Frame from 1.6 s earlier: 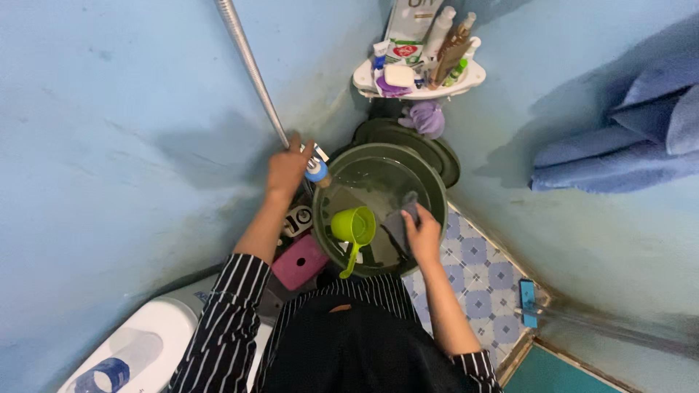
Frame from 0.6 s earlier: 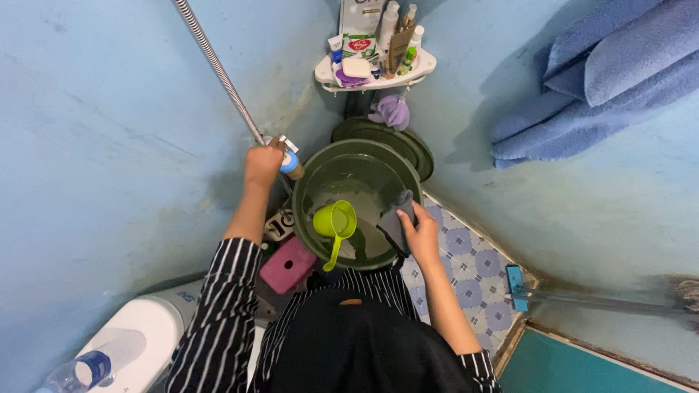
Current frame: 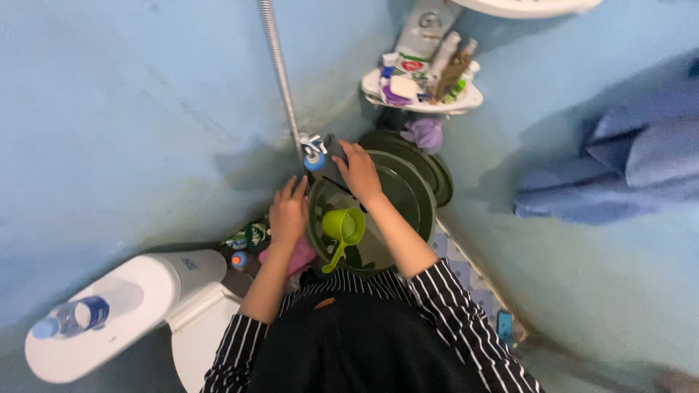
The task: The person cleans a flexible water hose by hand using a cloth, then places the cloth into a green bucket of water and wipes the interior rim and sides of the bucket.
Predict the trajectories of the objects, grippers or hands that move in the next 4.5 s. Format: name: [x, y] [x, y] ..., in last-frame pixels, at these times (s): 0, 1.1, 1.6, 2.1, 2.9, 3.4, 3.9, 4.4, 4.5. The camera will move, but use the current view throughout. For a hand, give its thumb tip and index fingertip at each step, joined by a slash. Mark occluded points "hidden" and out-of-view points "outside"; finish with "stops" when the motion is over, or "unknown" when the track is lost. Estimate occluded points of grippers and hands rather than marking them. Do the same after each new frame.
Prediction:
gray cleaning cloth: [336, 156] [353, 136] [340, 122] [343, 120] [339, 111] [342, 117] [345, 111] [344, 120] [346, 126]
left hand: [305, 199]/[305, 177] [330, 166]/[326, 145] [334, 145]/[326, 118] [333, 145]/[326, 118] [334, 141]/[327, 116] stops
right hand: [335, 159]/[340, 142] [353, 127]/[352, 117] [340, 125]/[343, 107] [342, 122]/[346, 104] [347, 121]/[333, 109] [349, 127]/[338, 117] [351, 107]/[348, 101] [350, 128]/[348, 116] [342, 133]/[339, 124]

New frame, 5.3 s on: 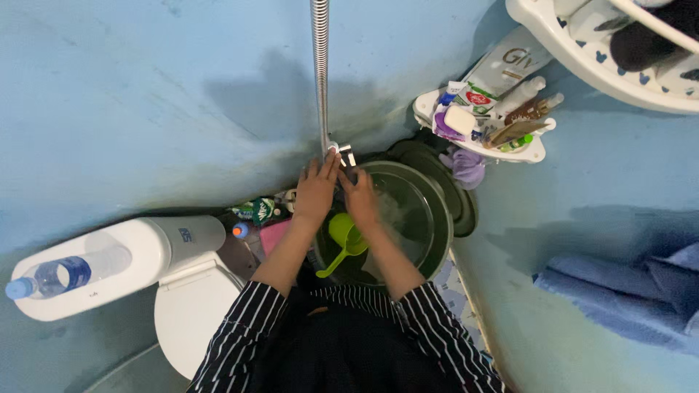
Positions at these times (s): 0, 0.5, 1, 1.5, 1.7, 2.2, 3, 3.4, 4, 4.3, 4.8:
gray cleaning cloth: [349, 177] [353, 154] [350, 148] [353, 165] [349, 153] [349, 159] [333, 152] [325, 149] [340, 153] [333, 146] [346, 165]
left hand: [328, 182]/[336, 153] [322, 183]/[337, 156] [316, 185]/[337, 158] [314, 186]/[337, 158] [316, 185]/[336, 159] [313, 185]/[333, 159] [311, 194]/[326, 170] [282, 213]/[299, 194] [287, 217]/[304, 197] [295, 216]/[307, 196] [317, 229]/[324, 203]
right hand: [351, 185]/[341, 167] [359, 158]/[355, 140] [354, 154]/[361, 140] [352, 167]/[363, 154] [350, 160]/[360, 147] [348, 162]/[358, 149] [338, 166]/[337, 146] [330, 165]/[327, 146] [338, 165]/[331, 145] [336, 156]/[332, 140] [352, 171]/[351, 151]

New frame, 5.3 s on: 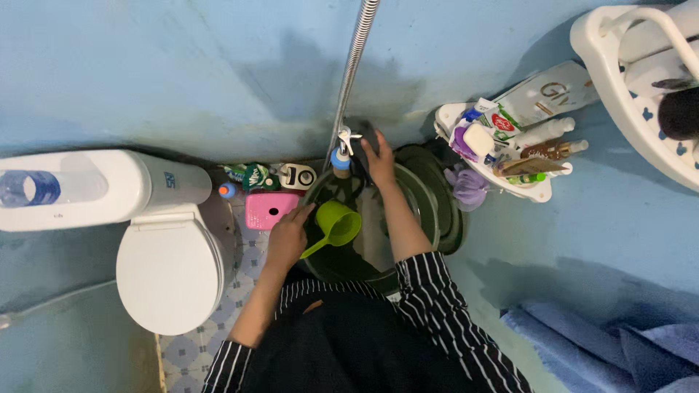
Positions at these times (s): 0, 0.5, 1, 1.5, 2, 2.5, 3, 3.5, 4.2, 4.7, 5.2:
gray cleaning cloth: [365, 146] [375, 172] [382, 146] [372, 135] [399, 186] [450, 246] [424, 339] outside [385, 339] [379, 321] [378, 324]
lime green water dipper: [337, 225] [337, 225] [337, 225] [337, 225] [337, 225] [337, 225] [337, 225] [337, 225] [337, 225] [337, 225] [350, 204]
left hand: [299, 228]/[311, 203] [315, 245]/[326, 222] [319, 263]/[330, 238] [300, 257]/[308, 234] [306, 254]/[313, 231] [318, 275]/[325, 255] [290, 347]/[297, 329] [290, 389]/[297, 374] [319, 323]/[322, 313] [317, 271]/[312, 261] [350, 276]/[349, 275]
right hand: [362, 140]/[370, 128] [367, 177]/[378, 161] [378, 146]/[389, 133] [367, 144]/[375, 126] [396, 185]/[405, 169] [470, 238]/[465, 228] [442, 336]/[446, 321] [392, 388]/[401, 376] [378, 339]/[384, 333] [376, 316]/[381, 320] [375, 318]/[380, 324]

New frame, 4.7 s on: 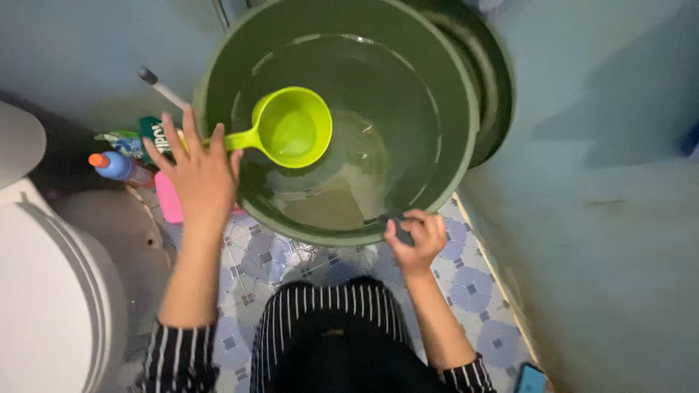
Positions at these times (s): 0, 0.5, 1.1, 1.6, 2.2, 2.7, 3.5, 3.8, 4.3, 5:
gray cleaning cloth: [401, 229] [400, 233] [397, 239] [435, 210] [460, 167] [461, 155] [471, 155] [495, 92] [480, 92] [480, 77]
lime green water dipper: [287, 129] [316, 108] [374, 130] stops
left hand: [239, 153]/[219, 132] [321, 168]/[322, 169] [328, 195]/[330, 172] [325, 195]/[325, 171] [327, 187]/[323, 169] [328, 176]/[324, 160] [336, 170]/[328, 153] [341, 166]/[331, 150] [260, 74]/[256, 54] [447, 124]/[461, 108]
right hand: [392, 222]/[404, 226] [392, 223]/[405, 230] [374, 230]/[387, 231] [420, 212]/[432, 206] [445, 169]/[453, 161] [445, 156]/[453, 146] [461, 145]/[465, 135] [481, 97]/[489, 86] [480, 105]/[488, 78] [476, 97]/[483, 72]

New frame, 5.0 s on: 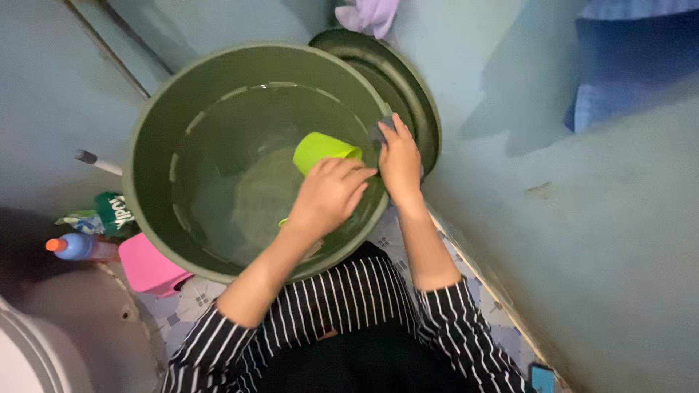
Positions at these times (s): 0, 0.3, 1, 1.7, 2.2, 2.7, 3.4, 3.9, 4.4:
gray cleaning cloth: [384, 131] [393, 144] [399, 114] [345, 49] [279, 34] [198, 47] [148, 120] [145, 210] [161, 228]
left hand: [358, 187]/[365, 170] [381, 157]/[396, 133] [383, 121]/[395, 106] [325, 44]/[330, 23] [267, 42]/[263, 16] [202, 58]/[172, 48] [153, 146]/[136, 117] [164, 221]/[134, 222] [182, 236]/[153, 239]
right hand: [387, 148]/[385, 127] [395, 147]/[407, 125] [391, 133]/[423, 98] [368, 91]/[367, 43] [368, 88]/[361, 48] [362, 90]/[355, 50] [258, 136]/[246, 89] [228, 173]/[208, 144] [224, 184]/[200, 158]

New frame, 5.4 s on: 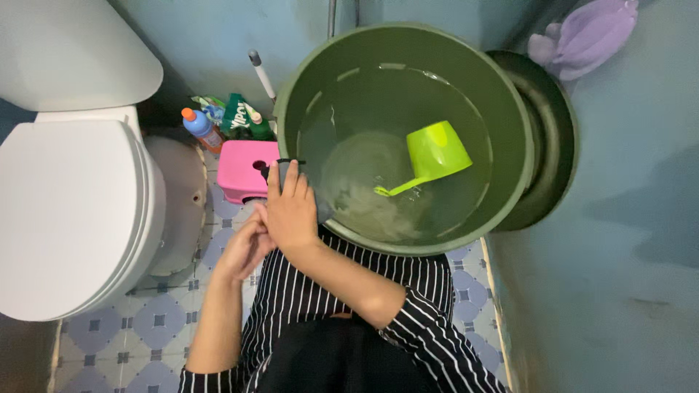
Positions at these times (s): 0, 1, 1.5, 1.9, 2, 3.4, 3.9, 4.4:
gray cleaning cloth: [293, 186] [370, 248] [373, 249] [486, 236] [478, 241] [575, 167] [536, 116] [520, 77]
left hand: [261, 220]/[276, 209] [328, 162]/[329, 135] [327, 161]/[329, 135] [331, 159]/[332, 133] [336, 161]/[338, 135] [348, 132]/[353, 123] [349, 97]/[354, 82] [314, 22]/[318, 1]
right hand: [265, 199]/[276, 160] [351, 255]/[343, 221] [335, 261]/[348, 230] [459, 239]/[465, 225] [448, 243]/[457, 229] [538, 183]/[543, 163] [520, 122]/[542, 101] [509, 67]/[517, 60]

